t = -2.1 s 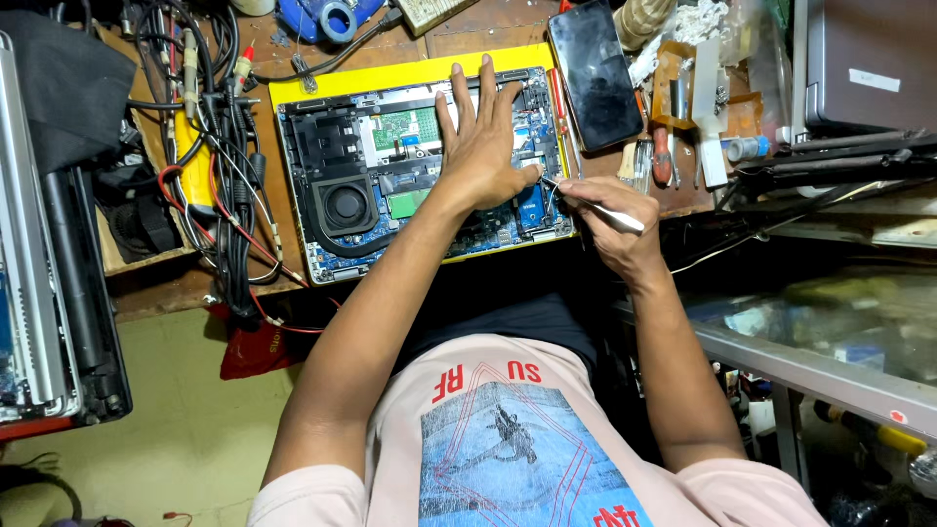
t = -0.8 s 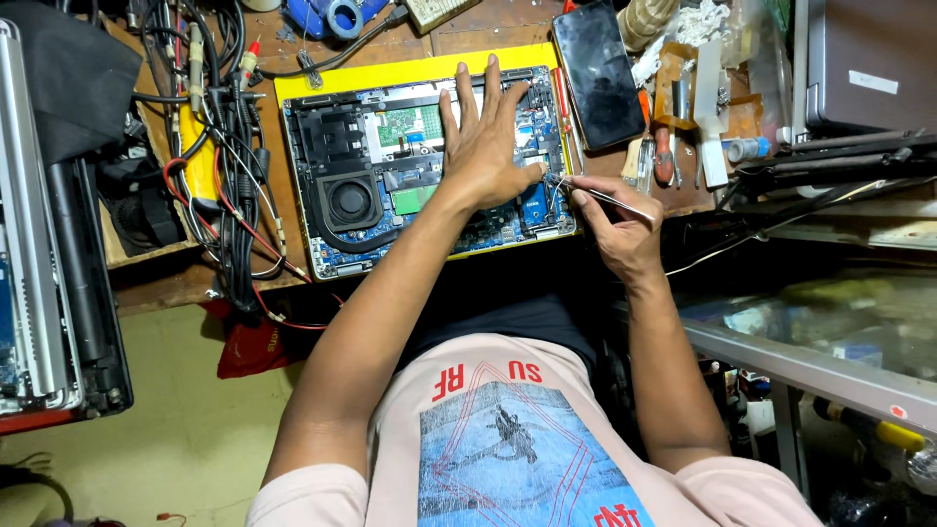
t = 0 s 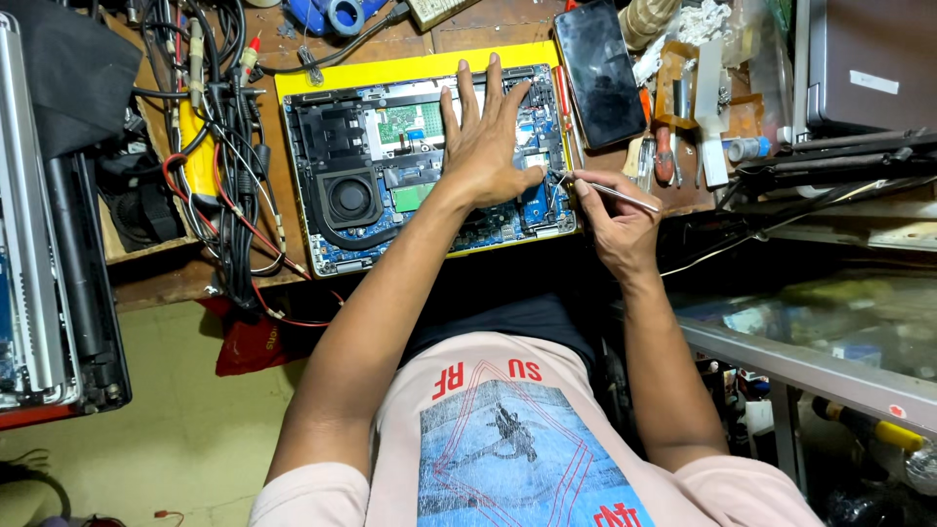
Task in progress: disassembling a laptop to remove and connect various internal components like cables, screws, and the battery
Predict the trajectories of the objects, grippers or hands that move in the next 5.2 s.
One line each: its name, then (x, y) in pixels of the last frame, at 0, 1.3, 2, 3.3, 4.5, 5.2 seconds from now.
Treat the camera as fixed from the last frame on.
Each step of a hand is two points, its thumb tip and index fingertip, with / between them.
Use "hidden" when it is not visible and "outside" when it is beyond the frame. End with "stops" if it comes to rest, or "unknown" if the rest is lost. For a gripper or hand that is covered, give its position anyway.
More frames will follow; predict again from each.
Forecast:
metal tweezers: (612, 192) (617, 181) (587, 183) (591, 178) (630, 160) (604, 194)
right hand: (581, 182)/(576, 172) (585, 174)/(576, 171) (571, 183)/(576, 160) (551, 190)/(562, 195) (641, 153)/(595, 140) (580, 182)/(577, 175)

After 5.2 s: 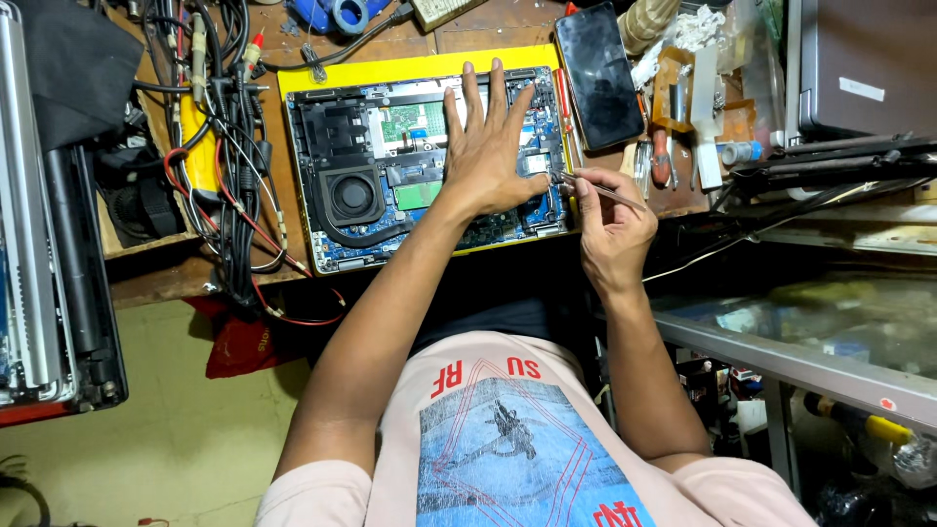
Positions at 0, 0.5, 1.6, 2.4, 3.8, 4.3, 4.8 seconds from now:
metal tweezers: (606, 192) (606, 189) (586, 163) (564, 134) (600, 165) (594, 166) (592, 171)
left hand: (548, 184)/(531, 82) (547, 184)/(530, 82) (541, 165)/(530, 83) stops
right hand: (583, 180)/(580, 173) (585, 178)/(576, 172) (567, 168)/(563, 162) (552, 148)/(550, 154) (581, 165)/(571, 160) (588, 170)/(568, 162) (583, 175)/(567, 164)

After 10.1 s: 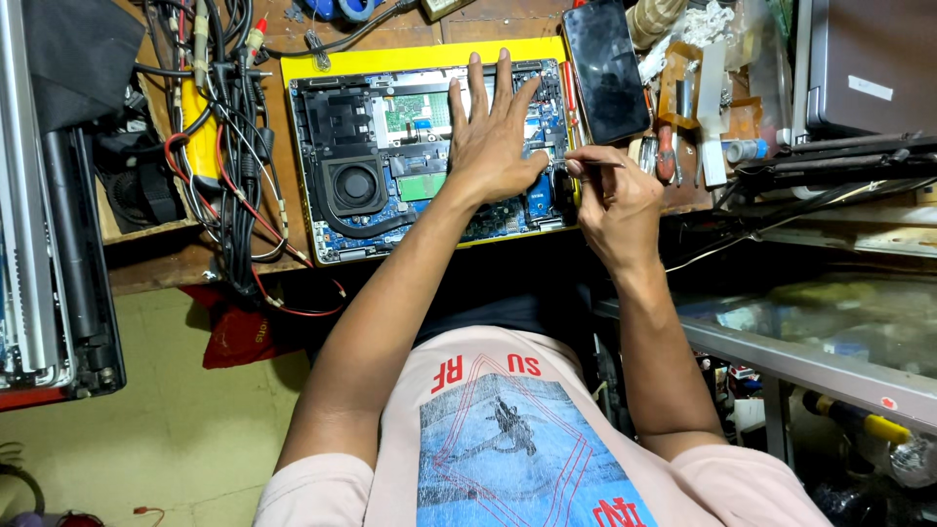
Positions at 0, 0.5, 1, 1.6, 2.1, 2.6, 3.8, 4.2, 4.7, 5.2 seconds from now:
metal tweezers: (594, 162) (592, 162) (590, 162) (589, 164) (587, 166) (584, 168) (584, 157) (619, 150) (666, 174) (633, 189)
left hand: (542, 157)/(536, 74) (544, 158)/(537, 73) (547, 158)/(538, 73) (545, 161)/(535, 74) (547, 160)/(536, 75) (546, 160)/(536, 74) (549, 160)/(536, 73) (550, 160)/(533, 73) (546, 160)/(536, 73) (552, 181)/(541, 126)
right hand: (583, 164)/(569, 157) (581, 164)/(569, 156) (579, 163)/(569, 157) (579, 167)/(569, 158) (580, 169)/(567, 161) (578, 173)/(566, 158) (568, 158)/(567, 153) (594, 143)/(589, 149) (647, 163)/(638, 164) (614, 185)/(624, 182)

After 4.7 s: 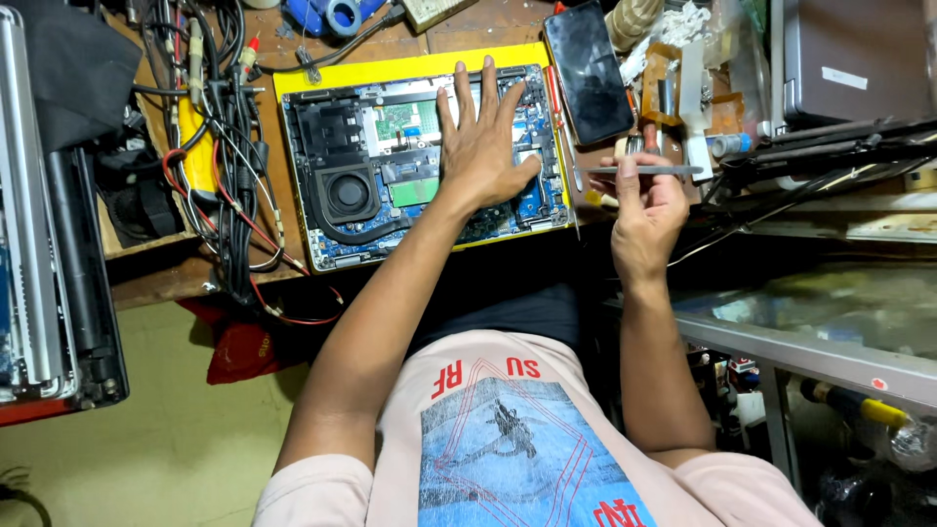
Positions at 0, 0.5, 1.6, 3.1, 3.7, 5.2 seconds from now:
metal tweezers: (647, 170) (619, 187) hidden hidden hidden hidden
left hand: (533, 162)/(519, 79) (539, 182)/(526, 130) (533, 164)/(518, 111) (316, 166)/(294, 151) (320, 174)/(287, 138) (479, 134)/(465, 121)
right hand: (628, 160)/(620, 161) (599, 183)/(609, 180) (571, 208)/(580, 203) (548, 179)/(564, 161) (533, 183)/(557, 151) outside

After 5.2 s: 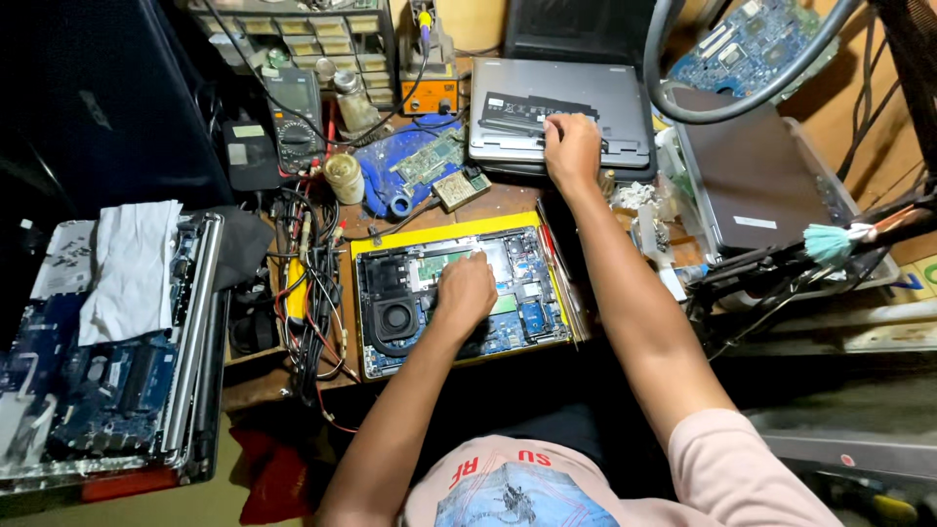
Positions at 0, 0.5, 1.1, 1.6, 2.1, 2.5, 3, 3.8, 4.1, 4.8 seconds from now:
small black laptop component: hidden (535, 120) (556, 243) (544, 277) (534, 263) (531, 255) (534, 260) stops
left hand: (491, 272)/(481, 264) (493, 263)/(489, 262) (487, 280)/(483, 265) (503, 294)/(493, 275) stops
right hand: (544, 121)/(545, 118) (532, 123)/(540, 122) (560, 228)/(559, 221) (557, 276)/(558, 265) (543, 251)/(538, 245) (535, 254)/(526, 245) (551, 254)/(545, 245) (526, 269)/(537, 250) (539, 255)/(542, 248) (540, 256)/(539, 249)

